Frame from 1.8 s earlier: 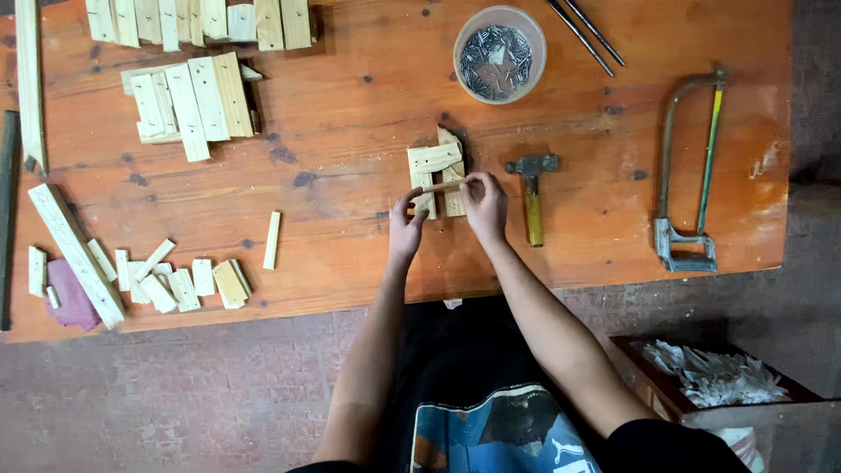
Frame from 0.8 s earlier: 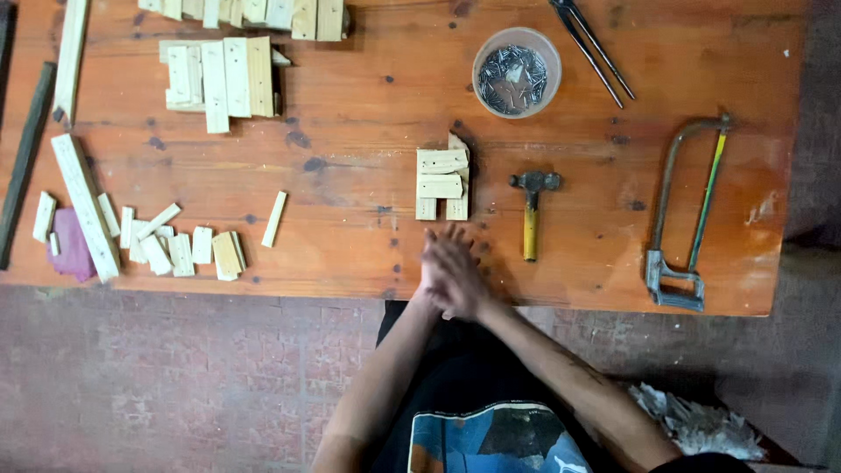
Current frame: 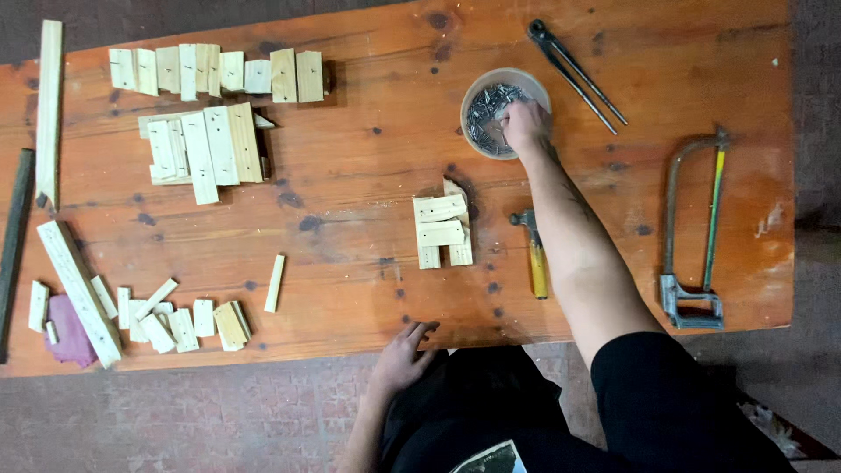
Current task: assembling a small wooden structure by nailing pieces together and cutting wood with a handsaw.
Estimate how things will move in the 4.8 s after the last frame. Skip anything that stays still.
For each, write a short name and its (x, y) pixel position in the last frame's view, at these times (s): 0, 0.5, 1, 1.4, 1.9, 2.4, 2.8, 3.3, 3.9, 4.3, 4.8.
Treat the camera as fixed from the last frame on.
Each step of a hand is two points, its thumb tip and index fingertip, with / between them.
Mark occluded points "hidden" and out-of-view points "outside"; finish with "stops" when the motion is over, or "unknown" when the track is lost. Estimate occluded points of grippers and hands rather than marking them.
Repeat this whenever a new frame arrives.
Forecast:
yellow-handled hammer: (536, 250) (536, 250) (536, 250) (536, 250) (536, 250) (536, 250) (536, 250) (536, 250) (536, 250) (537, 250) (489, 259)
left hand: (439, 346)/(439, 326) (445, 291)/(450, 261) (439, 281)/(451, 247) (438, 278)/(451, 245) (437, 276)/(454, 247) (440, 267)/(456, 244) (446, 255)/(459, 240) (447, 258)/(461, 241) (445, 261)/(459, 242) (443, 278)/(456, 239) (443, 263)/(457, 241)
right hand: (502, 121)/(501, 122) (496, 136)/(498, 136) (465, 236)/(464, 230) (464, 230)/(464, 224) (466, 232)/(465, 227) (464, 231)/(462, 229) (465, 228)/(465, 225) (469, 227)/(469, 224) (516, 258)/(550, 251) (527, 260)/(543, 272) (490, 264)/(506, 275)

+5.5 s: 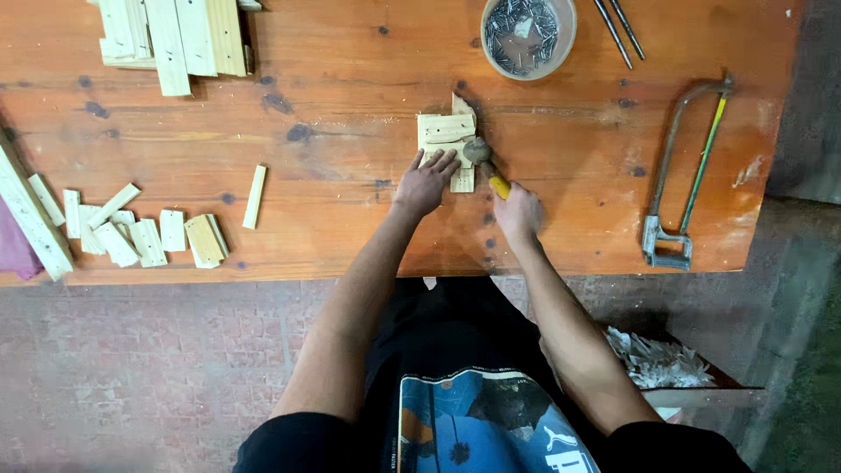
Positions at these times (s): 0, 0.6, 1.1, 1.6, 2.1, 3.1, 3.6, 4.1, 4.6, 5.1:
yellow-handled hammer: (494, 177) (503, 176) (502, 172) (551, 184) (537, 188) stops
small steel nail: hidden hidden hidden hidden hidden hidden hidden (538, 67) (487, 146) (439, 153)
left hand: (438, 189)/(459, 165) (437, 187)/(457, 162) (433, 192)/(454, 165) (448, 180)/(464, 155) (451, 184)/(457, 166) (427, 237)/(430, 220) (430, 240)/(434, 224) (437, 242)/(441, 226) (441, 223)/(442, 197) (430, 211)/(432, 176)
right hand: (494, 185)/(507, 193) (501, 188)/(512, 192) (504, 188)/(515, 190) (537, 202)/(550, 207) (528, 175)/(555, 178) (538, 27)/(535, 29) (530, 43)/(520, 34) (540, 70)/(545, 59) (493, 144)/(492, 139) (442, 152)/(441, 152)

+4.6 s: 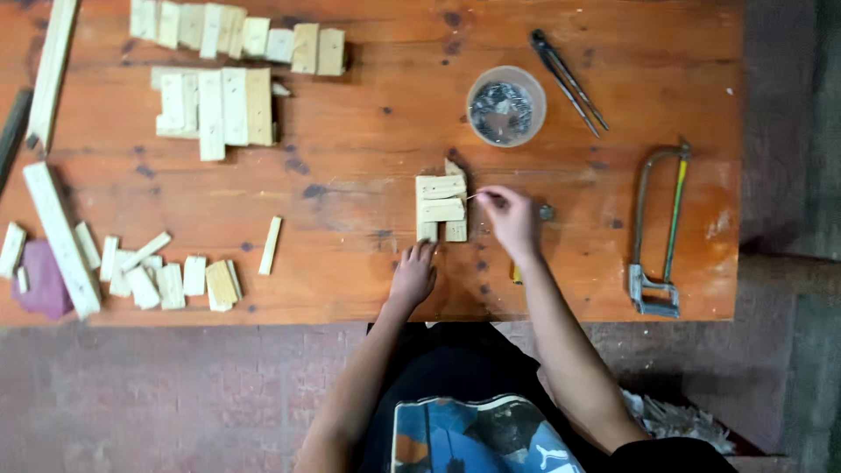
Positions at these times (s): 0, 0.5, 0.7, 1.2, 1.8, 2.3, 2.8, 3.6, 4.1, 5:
yellow-handled hammer: (526, 243) (526, 243) (526, 243) (526, 243) (526, 243) (526, 243) (528, 223) (462, 220) (460, 220) (472, 228)
small steel nail: (472, 197) (435, 206) (433, 207) (430, 210) (434, 209) (432, 207) (432, 207) hidden hidden hidden
left hand: (437, 269)/(438, 245) (428, 259)/(430, 227) (428, 260)/(431, 226) (425, 260)/(431, 226) (423, 259)/(432, 228) (427, 258)/(428, 229) (430, 237)/(425, 247) (432, 235)/(428, 257) stops
right hand: (478, 196)/(476, 192) (438, 206)/(437, 206) (437, 207)/(436, 208) (435, 208)/(433, 208) (439, 209)/(434, 211) (484, 226)/(512, 220) (519, 240)/(522, 255) (463, 231)/(471, 226) stops

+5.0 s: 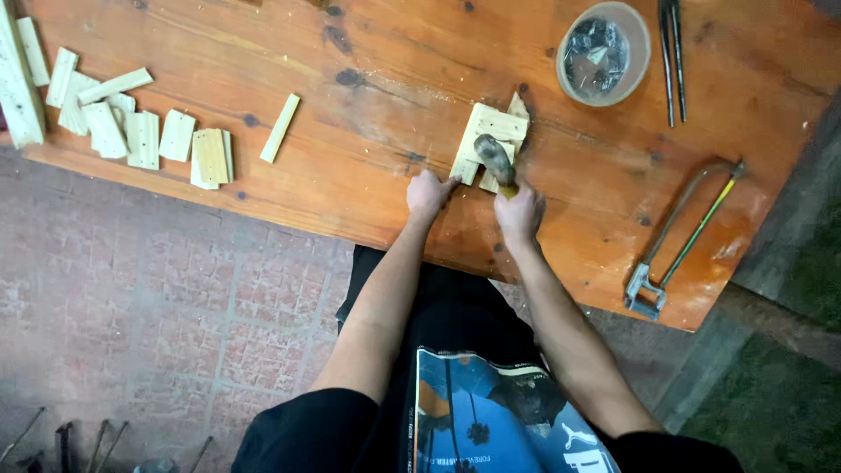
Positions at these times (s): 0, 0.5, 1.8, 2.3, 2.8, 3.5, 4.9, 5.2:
yellow-handled hammer: (506, 181) (549, 198) (546, 212) stops
small pale wooden block: (177, 135) (177, 135) (177, 135) (177, 135) (178, 127) (438, 210) (470, 166) (472, 172)
left hand: (459, 176)/(441, 194) (451, 179)/(438, 198) (234, 202)/(231, 196) (176, 160)/(164, 132) (189, 147)/(157, 117) (413, 222)/(436, 182) (452, 177)/(451, 147) (452, 180)/(452, 149)
right hand: (501, 184)/(507, 177) (532, 201)/(545, 217) (502, 252)/(514, 253) (438, 259)/(448, 260) (432, 258)/(441, 259) (452, 209)/(457, 201) (476, 195)/(493, 177) (485, 195)/(497, 179)

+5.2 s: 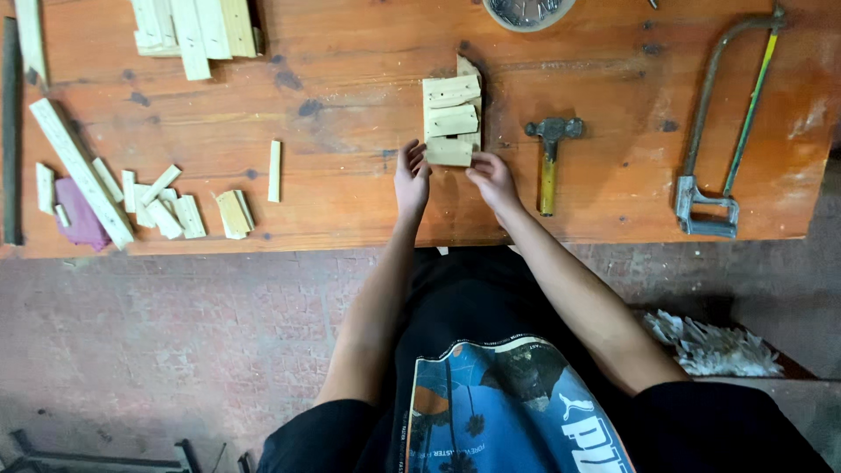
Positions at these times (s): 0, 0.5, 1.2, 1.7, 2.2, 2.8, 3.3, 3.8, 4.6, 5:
small pale wooden block: (449, 152) (478, 182) (555, 215) (648, 214) (659, 179) (689, 179) (723, 184) (765, 178) (787, 172) (786, 179)
hacksaw with yellow-green blade: (727, 125) (727, 125) (727, 125) (706, 122) outside outside outside outside outside outside
left hand: (427, 168)/(417, 139) (466, 197)/(464, 182) (577, 215)/(581, 215) (676, 204)/(702, 217) (692, 198)/(681, 163) (709, 194)/(722, 159) (734, 196)/(753, 162) (777, 194)/(797, 159) (832, 149)/(835, 116) (831, 141)/(821, 109)
right hand: (466, 170)/(475, 151) (483, 206)/(499, 192) (670, 242)/(674, 245) (653, 230)/(671, 214) (826, 193)/(840, 195) outside outside outside outside outside

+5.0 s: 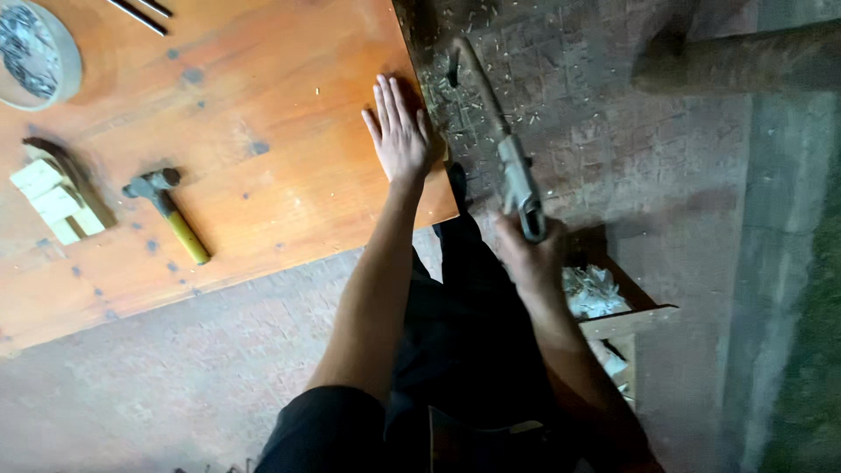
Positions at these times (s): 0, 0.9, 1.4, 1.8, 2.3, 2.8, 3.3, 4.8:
hacksaw with yellow-green blade: (501, 135) (434, 144) (434, 142) (436, 141) (422, 140) (424, 137) (432, 136) (411, 125)
right hand: (498, 216)/(506, 236) (459, 217)/(474, 253) (464, 224)/(477, 241) (463, 227)/(486, 234) (461, 231)/(468, 251) (461, 233)/(477, 249) (463, 228)/(475, 238) (448, 205)/(466, 219)

